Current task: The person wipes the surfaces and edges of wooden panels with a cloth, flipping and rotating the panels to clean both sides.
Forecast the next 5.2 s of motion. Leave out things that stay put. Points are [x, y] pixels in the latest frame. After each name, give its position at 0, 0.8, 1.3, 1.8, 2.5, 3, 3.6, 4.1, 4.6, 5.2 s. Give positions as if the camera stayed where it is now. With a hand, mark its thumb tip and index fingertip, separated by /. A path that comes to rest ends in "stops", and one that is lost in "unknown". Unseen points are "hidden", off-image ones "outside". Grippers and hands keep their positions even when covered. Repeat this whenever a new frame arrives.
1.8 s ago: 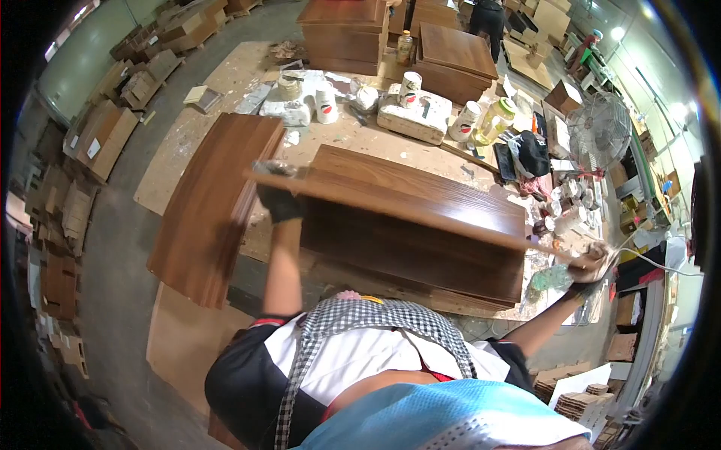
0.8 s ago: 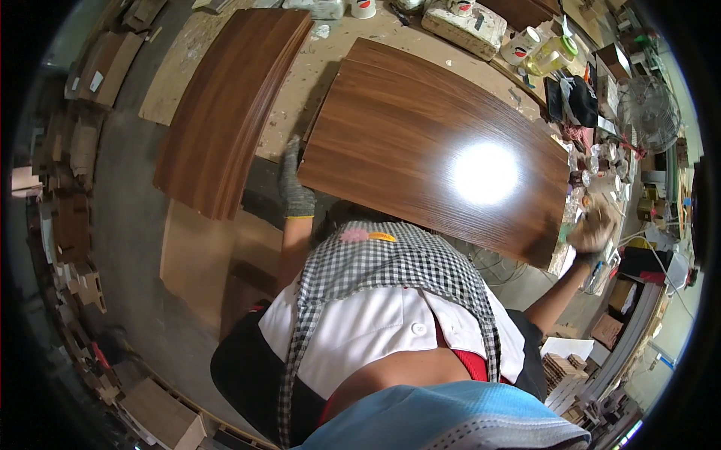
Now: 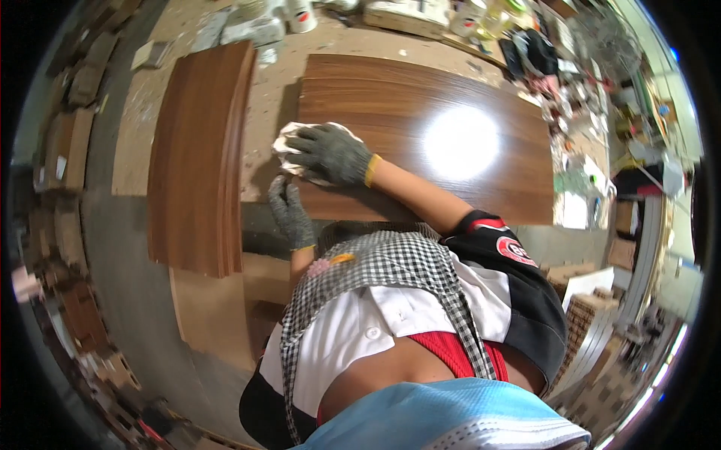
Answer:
stained white cloth: [302, 151] [469, 156] [477, 155] stops
left hand: [290, 187]/[281, 178] [258, 188]/[253, 181] [259, 193]/[249, 190] [261, 193]/[249, 191] [271, 190]/[268, 185] [297, 135]/[284, 121] [319, 107]/[306, 91] stops
right hand: [308, 163]/[289, 148] [491, 162]/[488, 145] [537, 201]/[538, 202] [534, 190]/[536, 200] [534, 148]/[531, 136] [333, 93]/[332, 87] [327, 96]/[327, 91] [323, 96]/[323, 92] [325, 94]/[326, 88] [328, 93]/[328, 87]

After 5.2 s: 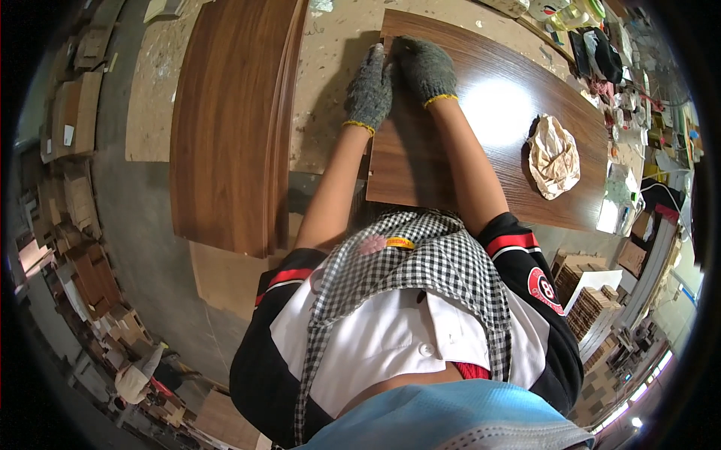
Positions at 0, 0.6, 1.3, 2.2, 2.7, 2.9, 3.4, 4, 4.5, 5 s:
right hand: [402, 53]/[401, 46] [394, 54]/[396, 49] [450, 63]/[450, 59] [419, 55]/[419, 51] [411, 55]/[414, 48] [403, 52]/[403, 47] [436, 60]/[438, 55] [451, 62]/[453, 57] [452, 60]/[453, 57] [443, 60]/[445, 58]

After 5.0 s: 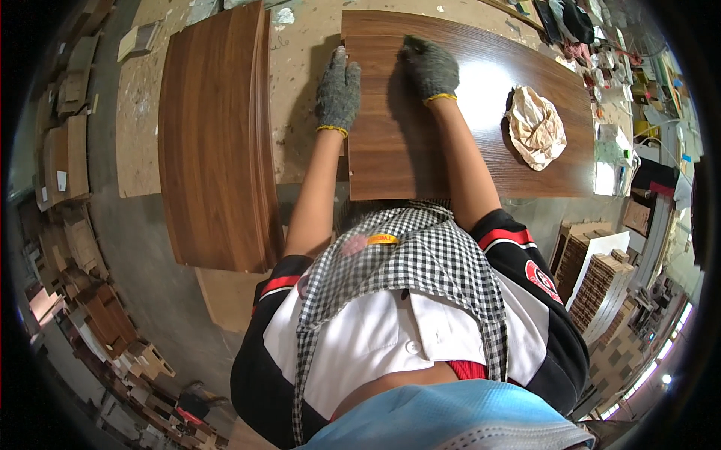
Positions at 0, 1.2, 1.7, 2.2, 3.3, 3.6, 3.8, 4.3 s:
small blue scraper: hidden hidden hidden [577, 43] [357, 24] [463, 30] [427, 26] hidden
left hand: [354, 65]/[339, 51] [328, 76]/[322, 63] [334, 85]/[324, 76] [340, 63]/[325, 61] [378, 96]/[342, 90] stops
right hand: [406, 48]/[408, 46] [587, 159]/[587, 158] [568, 104]/[566, 99] [583, 55]/[577, 42] [361, 35]/[355, 26] [460, 37]/[458, 34] [428, 31]/[424, 26] [549, 72]/[546, 62]

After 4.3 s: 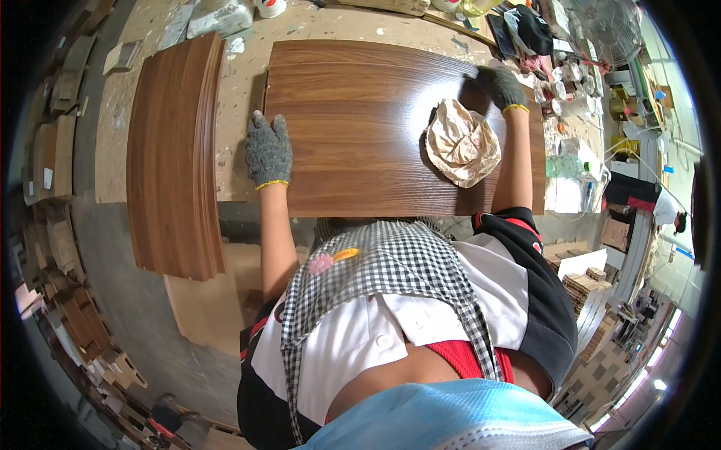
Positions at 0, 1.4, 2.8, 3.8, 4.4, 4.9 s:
stained white cloth: [462, 142] [462, 142] [377, 78] [538, 107] [508, 159] [593, 165]
left hand: [279, 117]/[255, 114] [255, 191]/[241, 182] [281, 128]/[256, 119] [273, 122]/[252, 115] [255, 128]/[238, 124] [256, 125]/[239, 119]
right hand: [479, 78]/[478, 68] [481, 62]/[471, 50] [387, 69]/[394, 49] [535, 102]/[538, 102] [491, 173]/[494, 154] [593, 154]/[597, 154]

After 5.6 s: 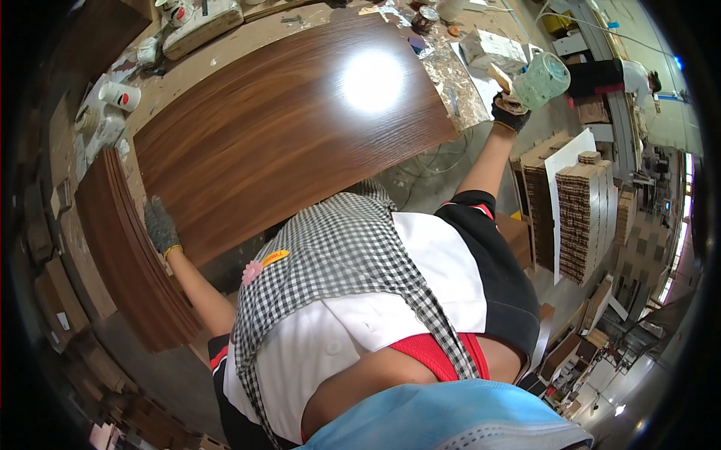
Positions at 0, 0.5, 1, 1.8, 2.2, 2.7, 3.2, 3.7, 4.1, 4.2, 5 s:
dark walnut wooden panel: [293, 126] [293, 126] [293, 126] [293, 126] [293, 126] [293, 126] [293, 126] [293, 126] [271, 124] [275, 124] [199, 176]
stained white cloth: [505, 92] [477, 39] [372, 35] [168, 104] [138, 149] [297, 42] [327, 35] [168, 245] [462, 118] [452, 166] [280, 156]
clear green-capped plastic bottle: [539, 82] [455, 63] [392, 72] stops
left hand: [154, 197]/[146, 198] [158, 205]/[148, 206] [178, 240]/[168, 234] [178, 235]/[171, 227] [173, 234]/[168, 227] [170, 234]/[165, 227] [178, 274]/[177, 264] [163, 261]/[175, 250] [179, 240]/[185, 232] [175, 239]/[180, 228] [209, 330]/[202, 321]
right hand: [526, 81]/[516, 72] [466, 36]/[477, 34] [352, 56]/[362, 25] [165, 124]/[155, 107] [140, 176]/[132, 164] [287, 62]/[285, 41] [315, 43]/[313, 25] [200, 262]/[186, 259] [451, 134]/[455, 117] [452, 156]/[463, 142] [274, 164]/[261, 153]

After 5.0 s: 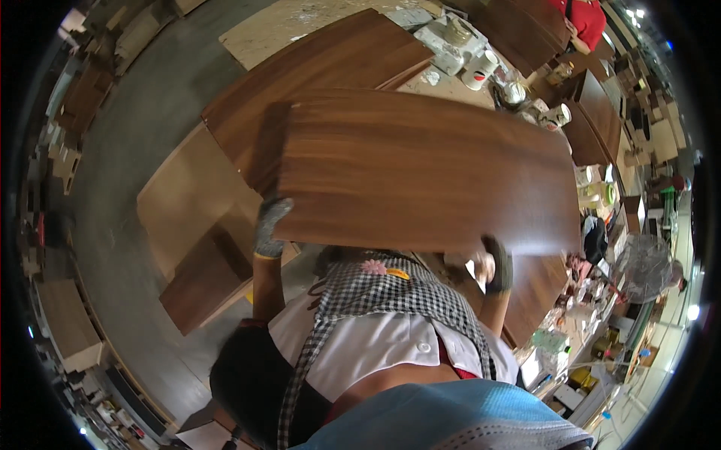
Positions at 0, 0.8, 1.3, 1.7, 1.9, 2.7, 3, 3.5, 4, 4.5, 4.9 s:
dark walnut wooden panel: [422, 171] [305, 102] [329, 120] stops
stained white cloth: [478, 265] [354, 140] [530, 192] [369, 217] [388, 221] [463, 234] [530, 319] [513, 203] [387, 150] [544, 277] [531, 323]
left hand: [280, 204]/[289, 194] [229, 192]/[227, 183] [258, 155]/[245, 149] [334, 116]/[333, 105] [379, 122]/[389, 112] [397, 170]/[378, 150] [393, 166]/[377, 148] [362, 171]/[361, 160] [353, 181]/[351, 170] [376, 173]/[375, 162] [483, 231]/[490, 218]
right hand: [471, 262]/[475, 248] [346, 127]/[343, 132] [529, 199]/[533, 191] [387, 212]/[387, 207] [415, 193]/[416, 191] [457, 260]/[461, 252] [525, 312]/[526, 312] [499, 200]/[511, 191] [385, 164]/[383, 154] [532, 279]/[535, 276] [526, 323]/[528, 322]

